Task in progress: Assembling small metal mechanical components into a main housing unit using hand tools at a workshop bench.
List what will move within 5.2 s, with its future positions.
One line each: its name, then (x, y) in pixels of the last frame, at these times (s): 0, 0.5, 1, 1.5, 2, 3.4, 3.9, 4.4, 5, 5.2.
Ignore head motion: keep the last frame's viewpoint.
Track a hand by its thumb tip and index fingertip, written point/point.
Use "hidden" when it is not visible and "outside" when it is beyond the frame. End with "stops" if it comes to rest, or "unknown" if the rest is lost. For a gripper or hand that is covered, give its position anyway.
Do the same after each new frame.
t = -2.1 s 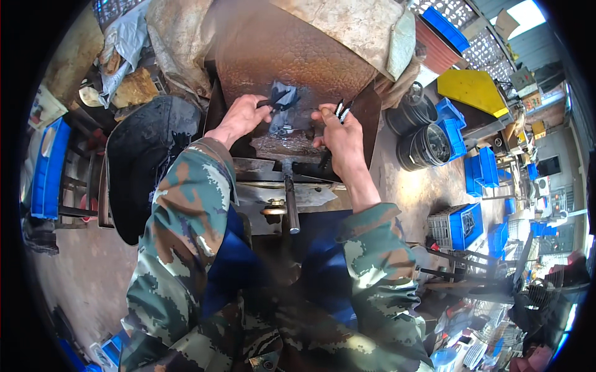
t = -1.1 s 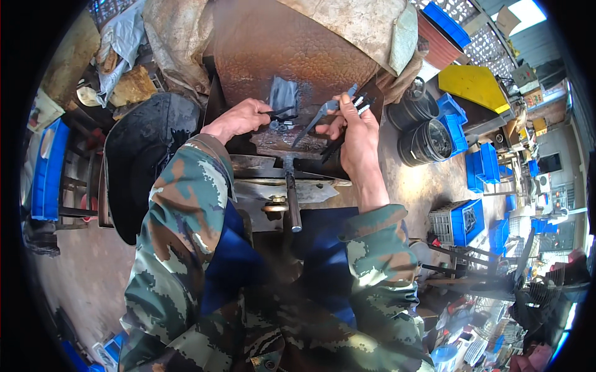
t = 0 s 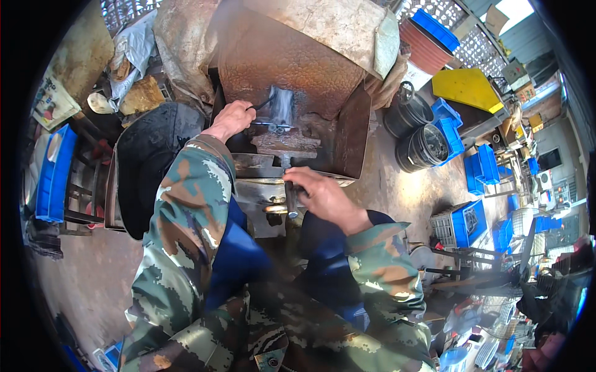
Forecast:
steel lever with hinged clamp fixture: (289, 183) (299, 153) (305, 73) (306, 70) (294, 64) hidden (299, 66) (302, 69) stops
bunch of dark metal strips: (338, 105) (327, 87) (316, 72) (314, 70) (297, 64) hidden hidden (309, 67) stops
curved metal plier half: (258, 106) (253, 80) (258, 77) (267, 80) (249, 77) (255, 76) (259, 78) (267, 80) stops
left hand: (252, 111)/(249, 116) (253, 84)/(251, 83) (258, 81)/(261, 86) (266, 86)/(266, 90) (248, 82)/(253, 86) (249, 83)/(252, 84) (252, 81)/(255, 83) (263, 80)/(262, 83) stops
right hand: (300, 193)/(288, 176) (293, 153)/(294, 138) (298, 70)/(302, 72) (297, 69)/(306, 68) (288, 67)/(297, 63) unknown

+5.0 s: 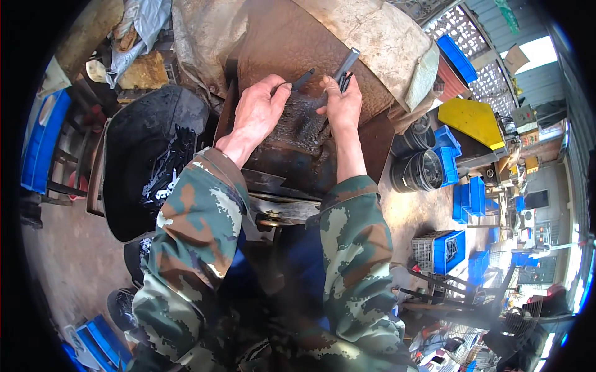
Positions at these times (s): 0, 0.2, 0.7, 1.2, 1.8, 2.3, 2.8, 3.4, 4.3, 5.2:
steel lever with hinged clamp fixture: (333, 85) (333, 82) (334, 81) (334, 80) (332, 96) (303, 202) (297, 210) stops
bunch of dark metal strips: (343, 85) (341, 82) (341, 84) (342, 85) (345, 102) (337, 135) (328, 169) (350, 141) (359, 154) (332, 199)
curved metal plier half: hidden hidden hidden hidden hidden hidden (291, 140) (327, 125) (340, 138) hidden
curved metal plier half: (294, 86) (292, 85) (293, 89) (294, 87) (287, 79) (296, 104) (279, 129) (317, 118) (288, 139) (276, 88)
left hand: (287, 86)/(284, 89) (286, 86)/(283, 89) (285, 91)/(282, 95) (288, 87)/(283, 91) (285, 86)/(283, 77) (296, 113)/(286, 114) (275, 137)/(274, 134) (318, 126)/(319, 135) (276, 141)/(284, 138) (273, 125)/(267, 124)
right hand: (325, 77)/(332, 78) (325, 77)/(329, 78) (324, 77)/(330, 80) (325, 78)/(332, 78) (324, 93)/(328, 94) (303, 212)/(299, 197) (308, 176)/(305, 174) (335, 125)/(333, 124) (364, 132)/(353, 137) (319, 194)/(317, 184)

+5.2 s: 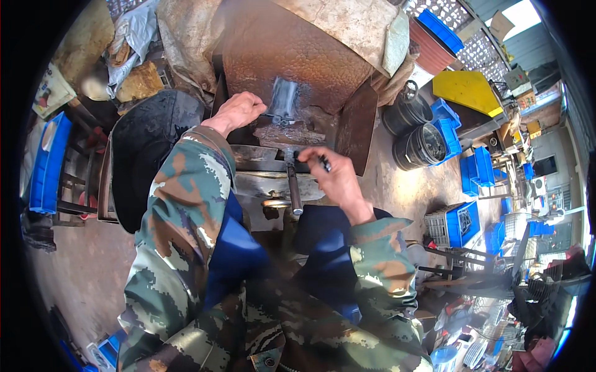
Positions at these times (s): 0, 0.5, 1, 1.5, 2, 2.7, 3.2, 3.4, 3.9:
steel lever with hinged clamp fixture: (292, 179) (299, 174) (311, 84) (314, 61) stops
bunch of dark metal strips: (325, 165) (326, 124) (327, 85) (325, 63) (324, 57) stops
small handful of dark metal blanks: hidden hidden hidden hidden hidden hidden hidden (179, 183) (167, 163)
left hand: (263, 108)/(258, 109) (264, 99)/(260, 99) (271, 85)/(268, 86) (270, 90)/(269, 89) (200, 90)/(202, 87) (182, 191)/(174, 180) (185, 190)/(178, 179) (184, 189)/(178, 182) (167, 164)/(169, 158)
right hand: (312, 161)/(308, 152) (295, 182)/(293, 166) (305, 76)/(309, 74) (306, 56)/(311, 60) (304, 53)/(310, 57) (308, 51)/(310, 55) stops

